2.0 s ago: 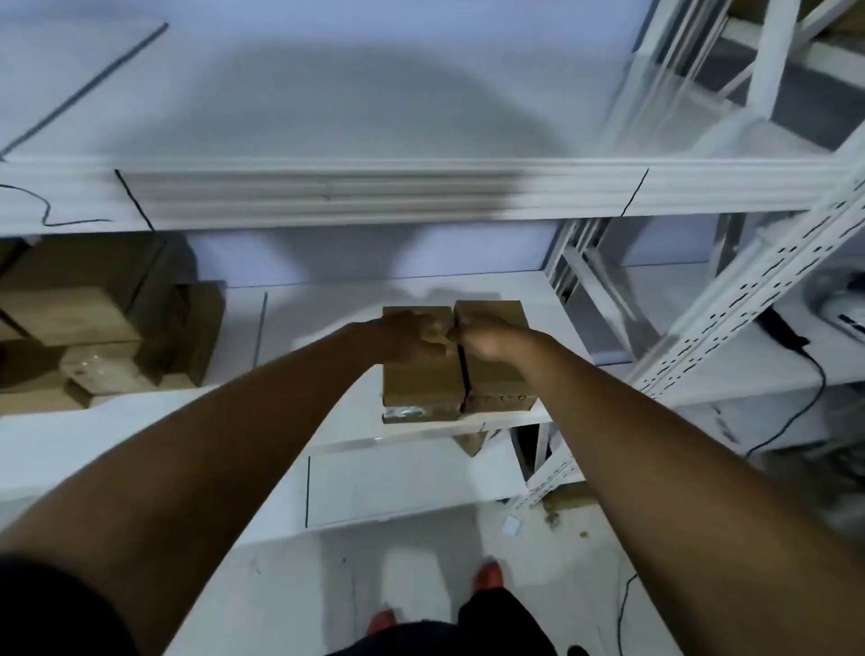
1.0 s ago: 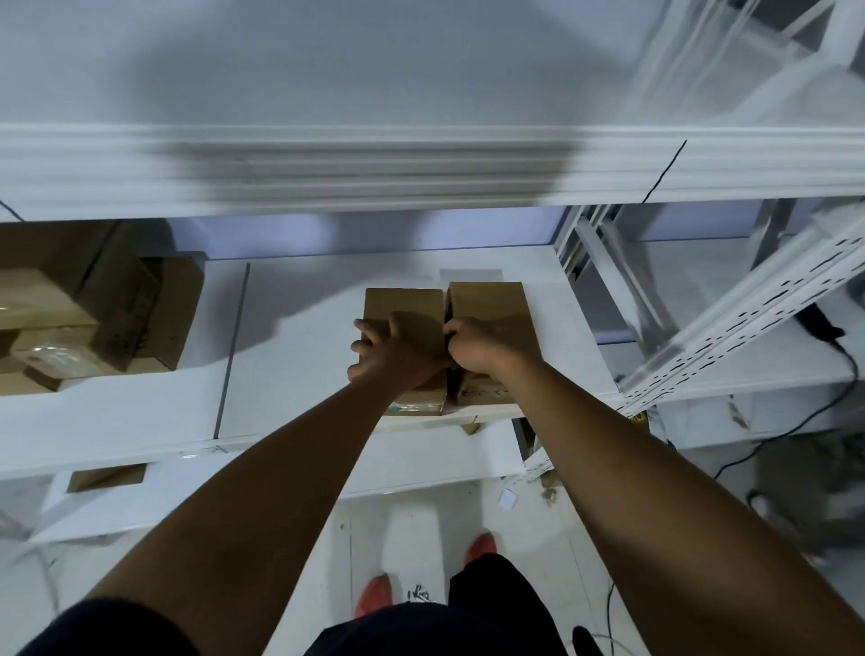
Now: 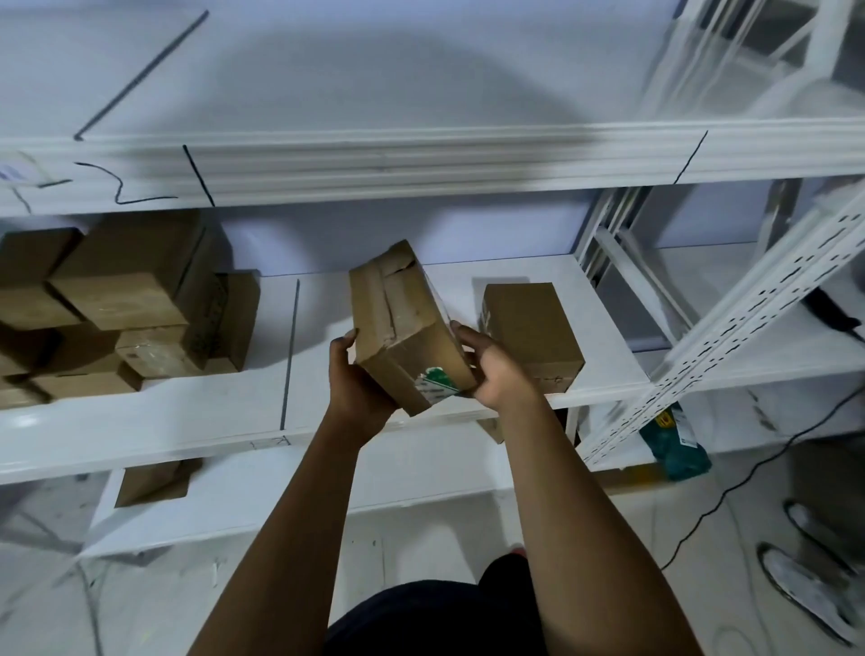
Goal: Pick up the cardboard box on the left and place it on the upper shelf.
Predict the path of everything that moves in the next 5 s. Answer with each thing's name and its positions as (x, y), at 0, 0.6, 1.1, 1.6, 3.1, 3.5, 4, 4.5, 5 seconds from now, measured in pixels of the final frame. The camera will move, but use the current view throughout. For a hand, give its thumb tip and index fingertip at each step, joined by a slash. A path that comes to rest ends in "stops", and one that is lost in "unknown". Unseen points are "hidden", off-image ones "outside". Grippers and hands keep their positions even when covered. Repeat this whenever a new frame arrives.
cardboard box with green and white tape: (409, 329) (436, 309) (435, 298) (437, 306) outside outside outside outside outside
left hand: (356, 333)/(401, 332) (377, 314)/(384, 312) (394, 332)/(383, 298) (393, 335)/(385, 305) outside outside outside outside outside
right hand: (446, 324)/(439, 337) (468, 305)/(457, 305) (471, 314)/(471, 288) (472, 320)/(474, 296) outside outside outside outside outside

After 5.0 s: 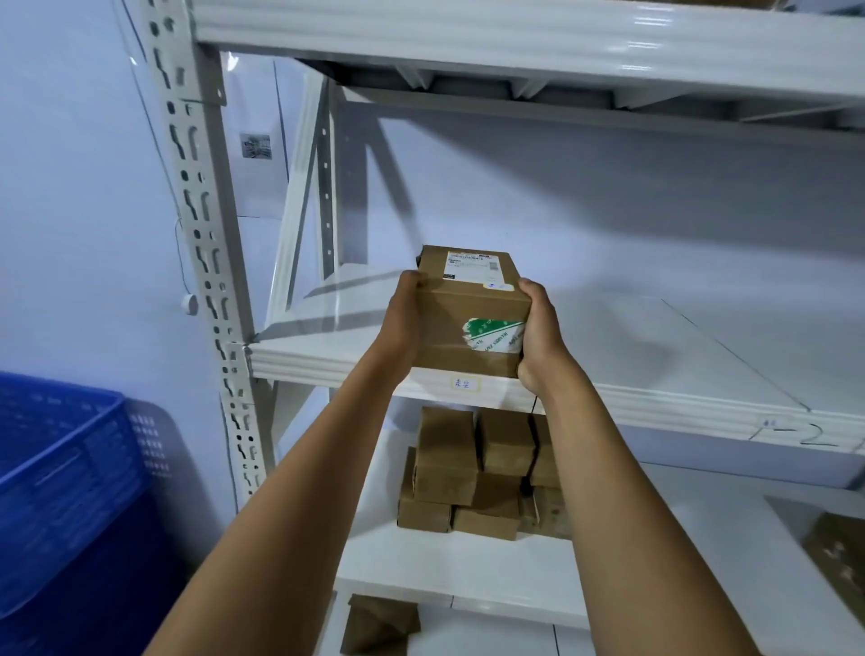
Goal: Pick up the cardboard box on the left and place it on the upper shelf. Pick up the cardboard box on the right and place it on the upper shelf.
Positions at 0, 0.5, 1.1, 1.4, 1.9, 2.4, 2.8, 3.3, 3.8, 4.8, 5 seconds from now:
cardboard box with handwritten numbers: (841, 561) (841, 561) (841, 561) (841, 561) (841, 561) (841, 561) (841, 561) (848, 579) (836, 535) (844, 515) (854, 515)
left hand: (419, 276)/(447, 291) (415, 262)/(447, 281) (400, 268)/(419, 283) (381, 303)/(390, 294) (486, 372)/(455, 351) outside/(857, 513) outside outside outside outside outside
right hand: (523, 286)/(491, 296) (522, 283)/(489, 293) (532, 305)/(512, 309) (568, 321)/(546, 327) (646, 356)/(598, 357) outside outside outside outside outside outside

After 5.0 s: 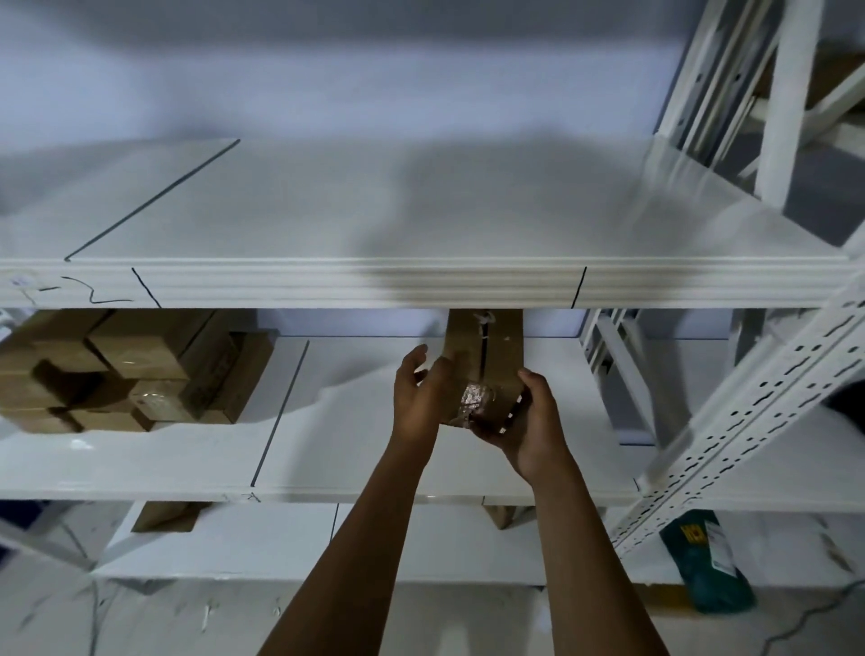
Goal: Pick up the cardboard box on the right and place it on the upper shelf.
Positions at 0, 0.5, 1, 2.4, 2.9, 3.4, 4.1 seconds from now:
cardboard box with handwritten numbers: (482, 365) (458, 374) (481, 377) (474, 395) (413, 419) (274, 477) outside
left hand: (450, 353)/(433, 348) (433, 373)/(439, 374) (447, 382)/(439, 360) (438, 420)/(431, 385) (362, 465)/(357, 404) (166, 592)/(204, 475) outside
right hand: (511, 374)/(491, 376) (528, 389)/(506, 376) (534, 379)/(516, 371) (510, 410)/(499, 397) (459, 453)/(440, 426) (340, 543)/(333, 485) outside

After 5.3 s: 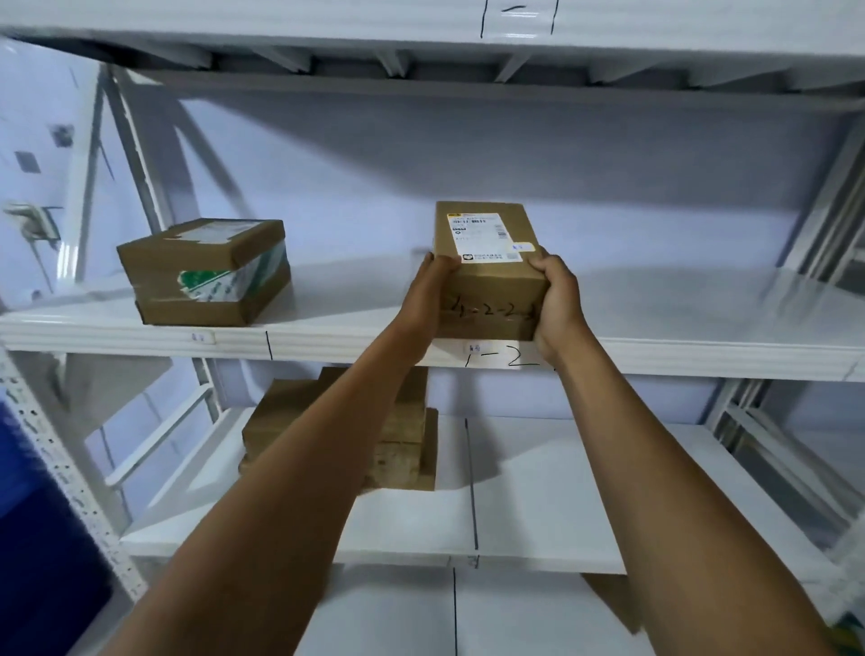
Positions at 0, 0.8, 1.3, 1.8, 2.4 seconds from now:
left hand: (462, 258)/(466, 258) (454, 238)/(468, 260) (446, 229)/(462, 265) (448, 228)/(459, 275) (392, 267)/(411, 322)
right hand: (534, 260)/(510, 250) (532, 253)/(493, 262) (529, 251)/(497, 260) (527, 250)/(498, 261) (573, 255)/(548, 275)

